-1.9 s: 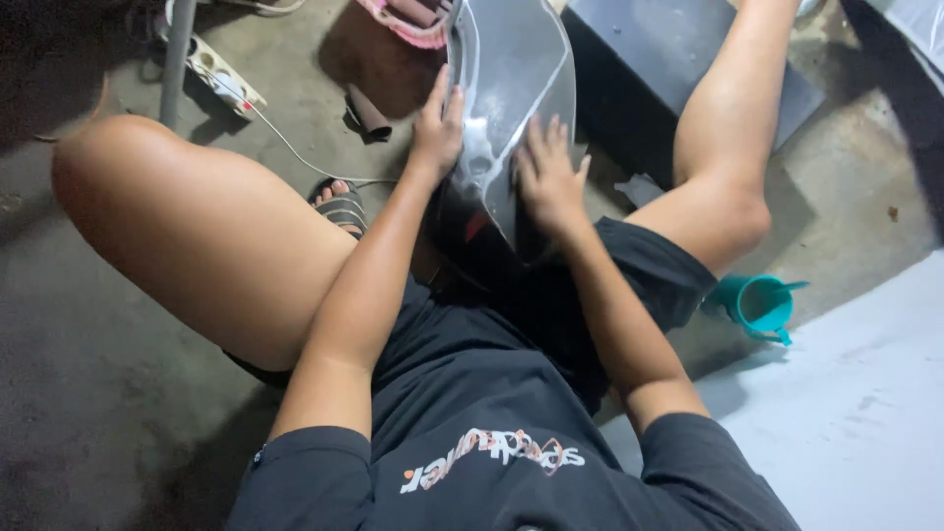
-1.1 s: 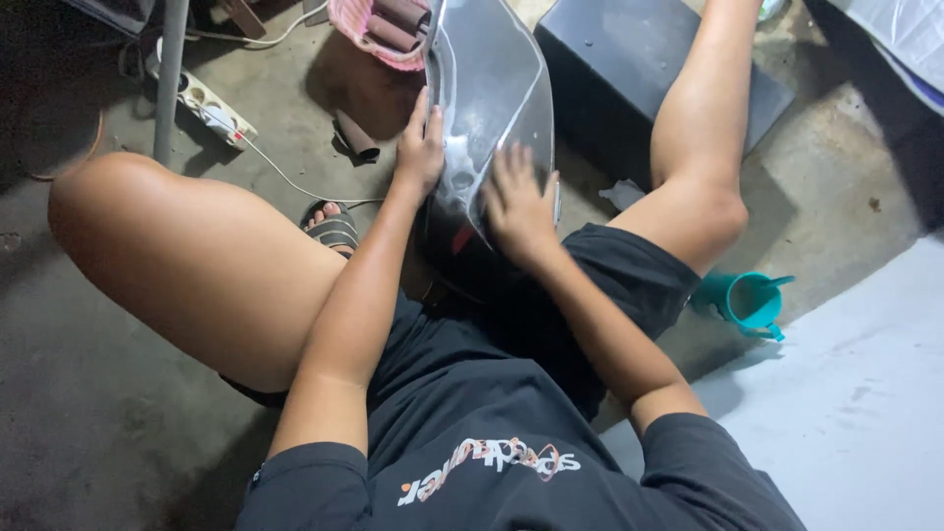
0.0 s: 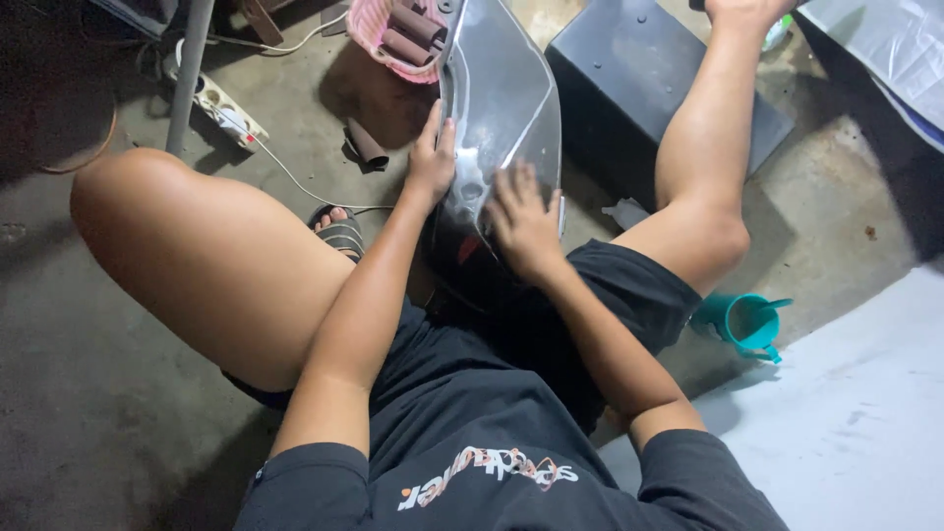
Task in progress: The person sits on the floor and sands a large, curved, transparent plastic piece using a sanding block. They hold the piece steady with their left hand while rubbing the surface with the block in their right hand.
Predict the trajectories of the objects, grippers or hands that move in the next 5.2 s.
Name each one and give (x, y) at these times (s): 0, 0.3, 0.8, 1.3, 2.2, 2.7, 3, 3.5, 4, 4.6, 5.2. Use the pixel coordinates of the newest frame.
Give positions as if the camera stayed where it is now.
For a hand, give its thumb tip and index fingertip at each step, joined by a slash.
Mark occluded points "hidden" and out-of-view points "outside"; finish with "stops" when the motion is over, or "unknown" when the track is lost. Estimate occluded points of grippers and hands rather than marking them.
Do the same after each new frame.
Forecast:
right hand: (489, 207)/(499, 167) (490, 212)/(499, 171) (492, 204)/(502, 162) (507, 181)/(525, 149) (494, 198)/(511, 161) (479, 224)/(489, 179) (480, 226)/(496, 179) (495, 203)/(513, 161) (508, 188)/(529, 153) (498, 195)/(515, 155) (479, 222)/(490, 178)

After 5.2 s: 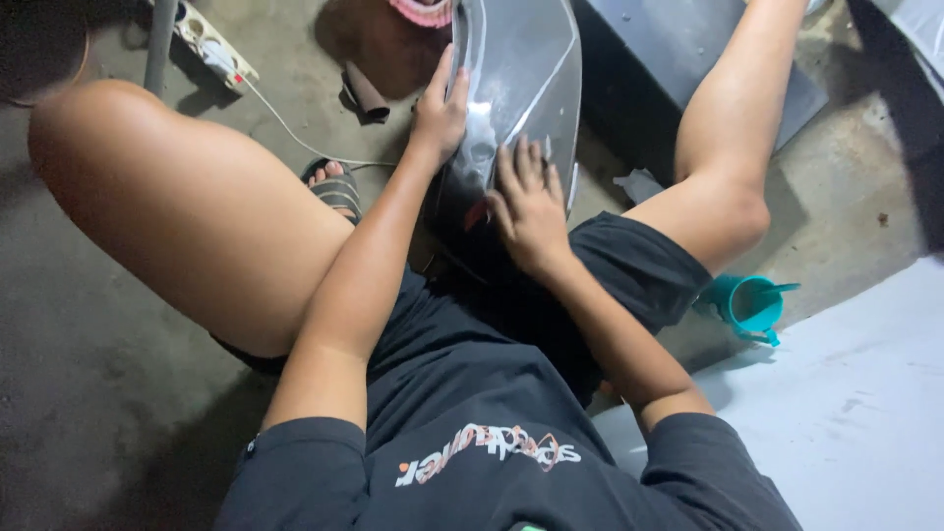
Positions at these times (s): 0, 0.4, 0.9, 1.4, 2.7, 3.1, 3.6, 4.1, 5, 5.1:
dark folded sandpaper: (524, 180) (544, 166) (530, 175) (534, 168) (543, 164) (583, 108) (581, 107) (581, 100) (586, 102) (585, 126)
right hand: (490, 194)/(504, 147) (518, 158)/(537, 118) (497, 180)/(513, 136) (504, 169)/(520, 127) (517, 150)/(536, 111) (567, 82)/(580, 63) (560, 84)/(576, 61) (564, 76)/(575, 56) (565, 77)/(573, 58) (560, 109)/(569, 85)

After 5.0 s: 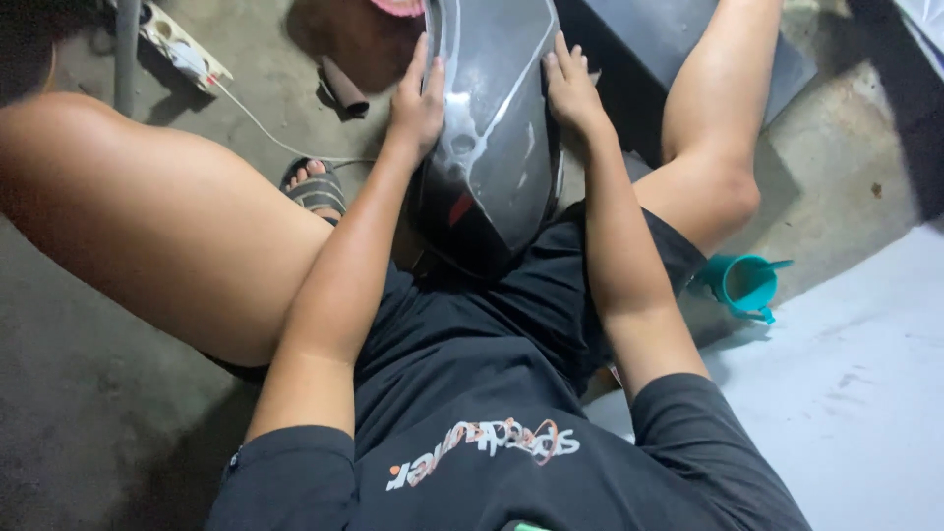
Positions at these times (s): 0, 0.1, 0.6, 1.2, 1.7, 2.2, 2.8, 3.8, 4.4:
dark folded sandpaper: (574, 83) (573, 108) (570, 70) (572, 57) (551, 88) (554, 66) (516, 108) (552, 63) (527, 93)
right hand: (550, 58)/(558, 37) (545, 92)/(555, 66) (544, 98)/(552, 68) (561, 60)/(570, 47) (537, 70)/(543, 94) (552, 33)/(545, 82) (496, 104)/(506, 144) (549, 47)/(542, 87) (517, 90)/(519, 130)

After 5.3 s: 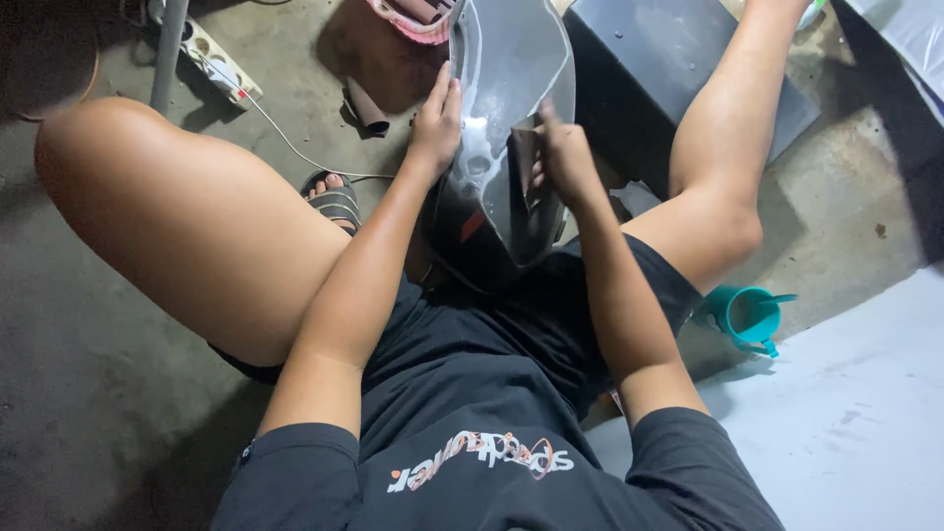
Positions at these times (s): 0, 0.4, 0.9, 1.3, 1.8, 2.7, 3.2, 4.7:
dark folded sandpaper: (527, 161) (524, 124) (528, 113) (543, 105) (519, 158) (536, 140) (511, 164) (508, 154)
right hand: (551, 101)/(530, 152) (503, 119)/(523, 130) (500, 108)/(521, 116) (529, 89)/(541, 115) (495, 155)/(506, 173) (518, 131)/(531, 148) (482, 163)/(493, 182) (488, 151)/(495, 170)

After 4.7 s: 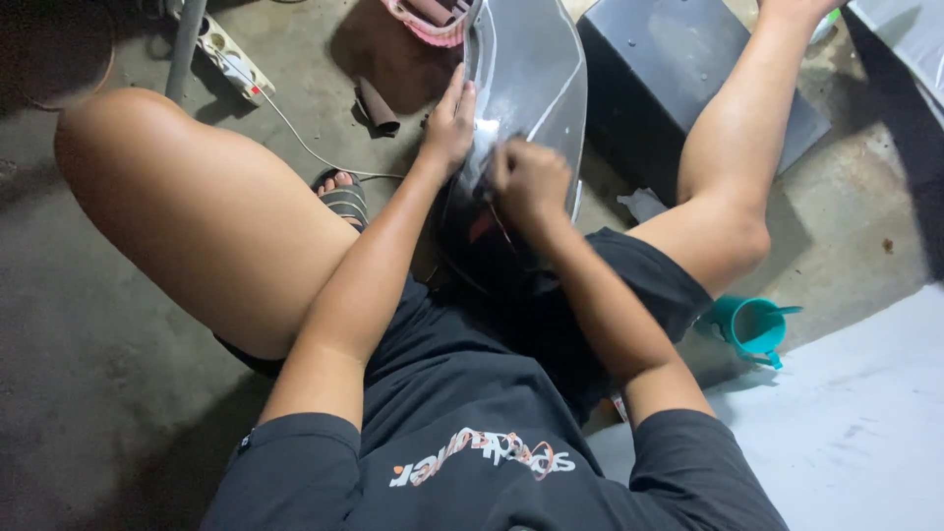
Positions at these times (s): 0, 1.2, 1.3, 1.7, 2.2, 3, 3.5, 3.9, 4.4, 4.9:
large curved gray plastic piece: (513, 128) (513, 125) (511, 126) (513, 126) (513, 128) (512, 125) (512, 132) (511, 130) (506, 130) (497, 139)
dark folded sandpaper: (521, 155) (567, 114) (539, 144) (551, 123) (522, 151) (522, 150) (527, 151) (528, 147) (543, 117) (527, 131)
right hand: (502, 151)/(507, 171) (563, 99)/(562, 125) (521, 135)/(522, 158) (536, 113)/(539, 135) (498, 152)/(511, 176) (499, 148)/(514, 176) (507, 144)/(516, 166) (508, 139)/(519, 167) (530, 101)/(535, 125) (514, 119)/(518, 146)

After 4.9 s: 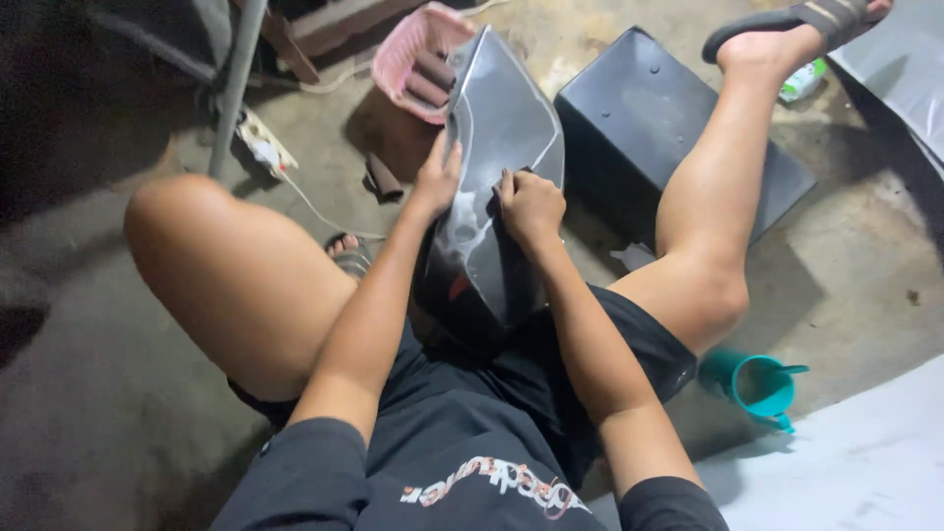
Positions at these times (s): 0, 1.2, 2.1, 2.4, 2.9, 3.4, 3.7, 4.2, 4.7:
large curved gray plastic piece: (493, 190) (505, 187) (504, 196) (511, 197) (510, 196) stops
dark folded sandpaper: (519, 184) (526, 202) (510, 226) (535, 201) (522, 217) (532, 203) (560, 174) (552, 177) (549, 181)
left hand: (461, 141)/(448, 133) (490, 159)/(476, 129) (481, 160)/(472, 137) (486, 154)/(478, 132) (488, 151)/(477, 129) (488, 151)/(475, 131) stops
right hand: (507, 174)/(511, 197) (507, 195)/(513, 217) (493, 222)/(499, 238) (522, 202)/(525, 207) (505, 216)/(511, 232) (519, 206)/(518, 211) (554, 161)/(554, 179) (542, 165)/(546, 178) (536, 170)/(540, 187)

